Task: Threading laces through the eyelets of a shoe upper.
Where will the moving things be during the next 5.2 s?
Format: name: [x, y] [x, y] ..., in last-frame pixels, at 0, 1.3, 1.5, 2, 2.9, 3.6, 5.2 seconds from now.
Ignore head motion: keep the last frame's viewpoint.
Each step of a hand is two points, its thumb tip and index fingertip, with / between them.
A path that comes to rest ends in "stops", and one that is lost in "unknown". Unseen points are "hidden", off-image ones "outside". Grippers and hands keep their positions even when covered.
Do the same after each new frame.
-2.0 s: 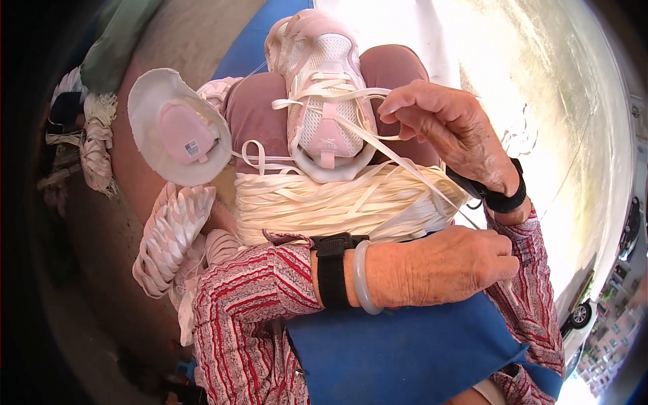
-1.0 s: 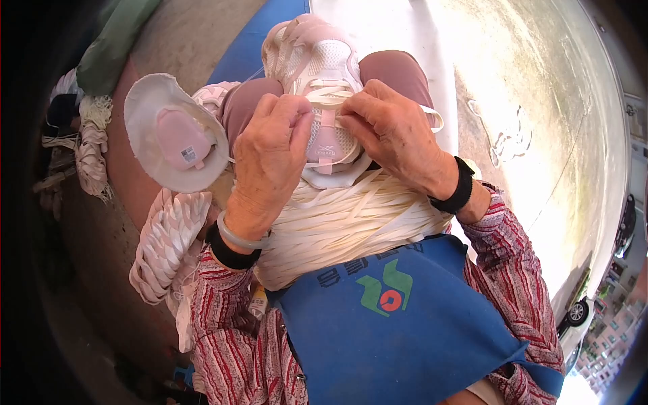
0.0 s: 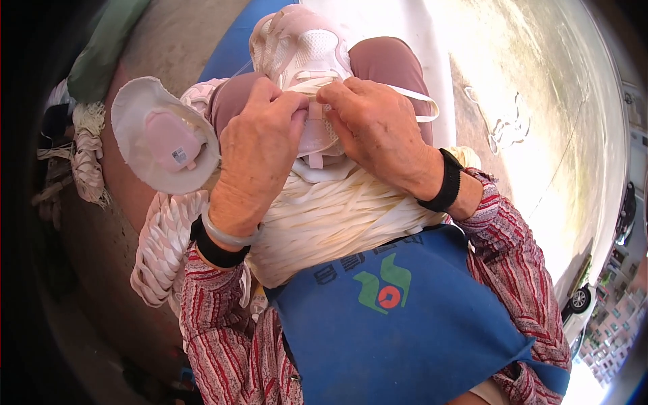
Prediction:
cream flat shoelace: [316, 87] [321, 91] [319, 103] [321, 94] [316, 88] [323, 90] [318, 98]
left hand: [305, 108]/[301, 103] [82, 186]/[90, 201] [49, 266]/[47, 259] [60, 251]/[57, 238] [298, 122]/[294, 112] [324, 119]/[326, 103] [227, 123]/[227, 117]
right hand: [335, 117]/[333, 106] [293, 224]/[316, 205] [484, 132]/[471, 177] [433, 71]/[436, 73] [341, 117]/[346, 113] [350, 120]/[342, 120] [356, 97]/[353, 108]

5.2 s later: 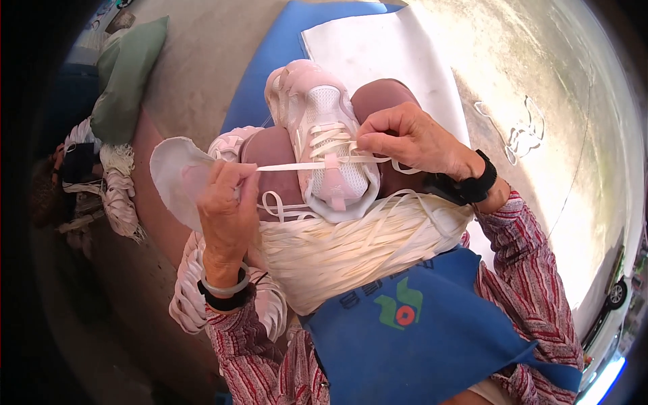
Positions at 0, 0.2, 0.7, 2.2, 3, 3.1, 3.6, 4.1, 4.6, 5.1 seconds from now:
cream flat shoelace: [330, 148] [321, 145] [330, 146] [328, 143] [327, 142] [325, 141] [328, 142] [324, 134] [332, 149] [318, 151]
left hand: [255, 175]/[254, 170] [161, 187]/[160, 178] [315, 189]/[314, 179] [308, 174]/[309, 167] [306, 169]/[312, 153] [301, 170]/[308, 155] [305, 175]/[313, 159] [307, 166]/[308, 156] [316, 174]/[313, 169] [310, 170]/[309, 162]
right hand: [362, 144]/[362, 152] [335, 157]/[337, 151] [371, 167]/[373, 157] [358, 170]/[362, 161] [362, 161]/[373, 162] [359, 167]/[372, 169] [360, 181]/[360, 173] [349, 170]/[353, 162] [353, 178]/[358, 169] [344, 179]/[343, 170]

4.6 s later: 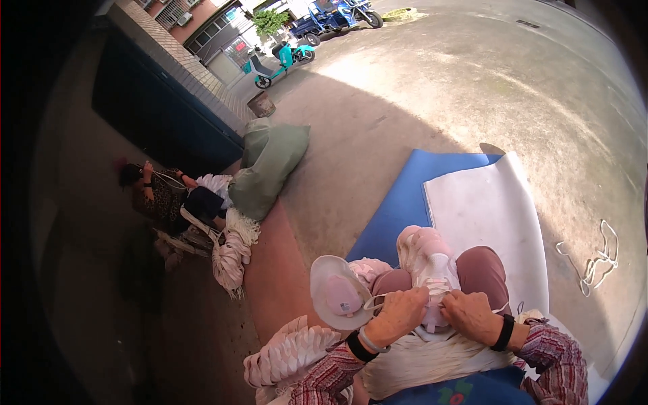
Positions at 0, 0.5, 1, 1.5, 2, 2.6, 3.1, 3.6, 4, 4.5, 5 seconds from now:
left hand: [423, 305]/[422, 301] [420, 302]/[420, 296] [426, 302]/[424, 302] [388, 309]/[393, 300] [243, 297]/[239, 283] [418, 311]/[423, 300] [416, 310]/[425, 296] [416, 314]/[429, 298] [418, 313]/[426, 300] [286, 298]/[289, 289] [310, 296]/[313, 288]
right hand: [446, 312]/[451, 306] [440, 311]/[441, 305] [450, 310]/[451, 302] [469, 323]/[464, 315] [463, 315]/[458, 308] [451, 305]/[450, 295] [451, 312]/[448, 304] [460, 313]/[454, 308] [456, 304]/[461, 302] [477, 286]/[477, 282] [450, 291]/[452, 283]

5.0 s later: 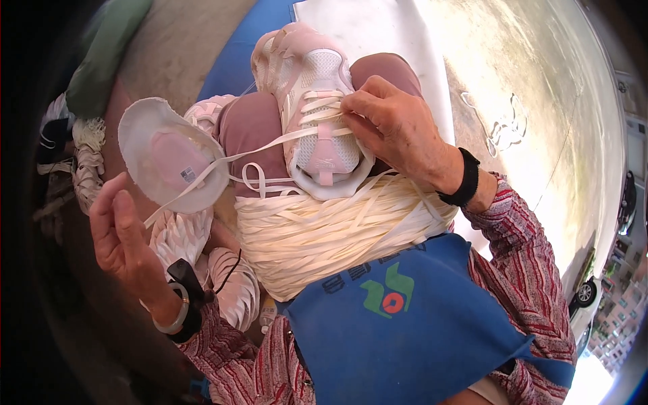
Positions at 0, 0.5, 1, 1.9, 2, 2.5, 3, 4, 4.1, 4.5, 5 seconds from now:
left hand: [121, 197]/[123, 180] [290, 135]/[286, 129] [280, 142]/[273, 142] [300, 136]/[295, 128] [300, 138]/[295, 128] [330, 136]/[337, 118] [330, 175]/[322, 163] [293, 160]/[299, 151] [300, 158]/[304, 152] [291, 139]/[289, 123] [269, 142]/[266, 139]
right hand: [347, 122]/[349, 108] [349, 111]/[352, 123] [358, 113]/[360, 114] [348, 124]/[349, 119] [352, 130]/[350, 125] [350, 142]/[342, 135] [363, 120]/[360, 113] [363, 112]/[359, 105] [359, 130]/[351, 118] [344, 139]/[340, 130] [361, 124]/[354, 129]

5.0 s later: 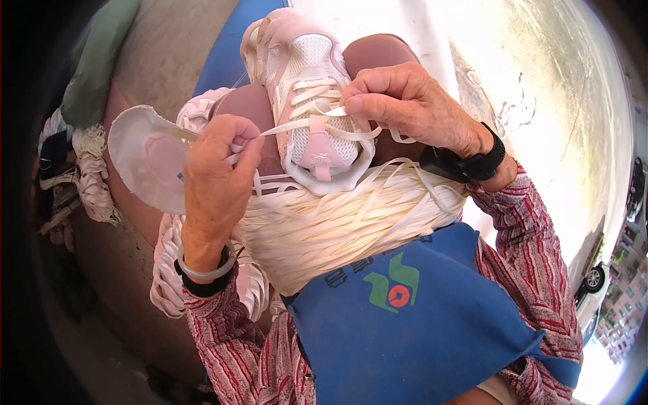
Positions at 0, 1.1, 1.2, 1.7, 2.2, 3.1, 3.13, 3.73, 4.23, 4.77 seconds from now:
cream flat shoelace: [316, 109] [312, 105] [313, 105] [311, 100] [309, 105] [311, 129] [308, 124] [310, 106] stops
left hand: [254, 137]/[251, 135] [269, 164]/[265, 155] [267, 163]/[265, 155] [292, 113]/[289, 100] [277, 119]/[271, 119] [147, 241]/[146, 221] [167, 226]/[168, 208] [262, 145]/[266, 138] [262, 134]/[265, 130] [261, 126]/[255, 124]
right hand: [349, 109]/[343, 115] [393, 121]/[380, 110] [392, 126]/[381, 117] [369, 125]/[332, 101] [365, 125]/[331, 104] [544, 78]/[487, 64] [502, 91]/[458, 80] [409, 141]/[410, 131] [404, 126]/[404, 122] [376, 124]/[377, 119]

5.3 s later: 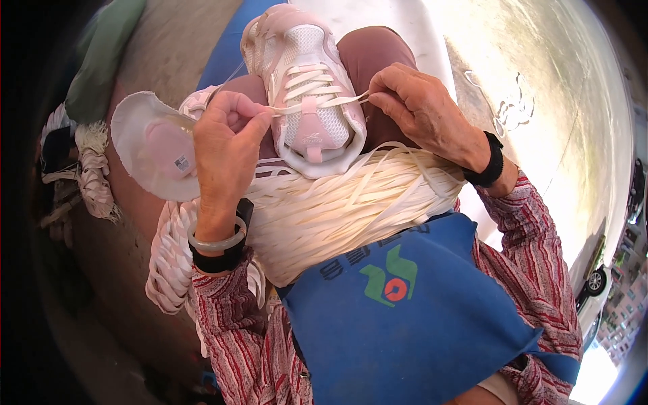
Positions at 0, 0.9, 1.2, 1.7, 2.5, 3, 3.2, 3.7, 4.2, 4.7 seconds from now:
cream flat shoelace: [310, 92] [309, 92] [308, 91] [310, 90] [313, 89] [280, 105] [287, 96] [313, 94] [314, 88] [309, 95]
left hand: [267, 112]/[257, 113] [277, 117]/[268, 113] [282, 131]/[268, 106] [276, 125]/[279, 103] [293, 130]/[297, 122] [369, 256]/[371, 254] [432, 286]/[464, 287] [275, 117]/[273, 106] [251, 61]/[263, 91] [280, 53]/[282, 83]
right hand: [373, 98]/[375, 93] [353, 98]/[361, 97] [350, 103]/[358, 97] [354, 100]/[365, 86] [355, 124]/[345, 107] [325, 167]/[319, 153] [312, 166]/[310, 164] [289, 213]/[302, 207] [302, 341]/[319, 316] [279, 294]/[298, 277]

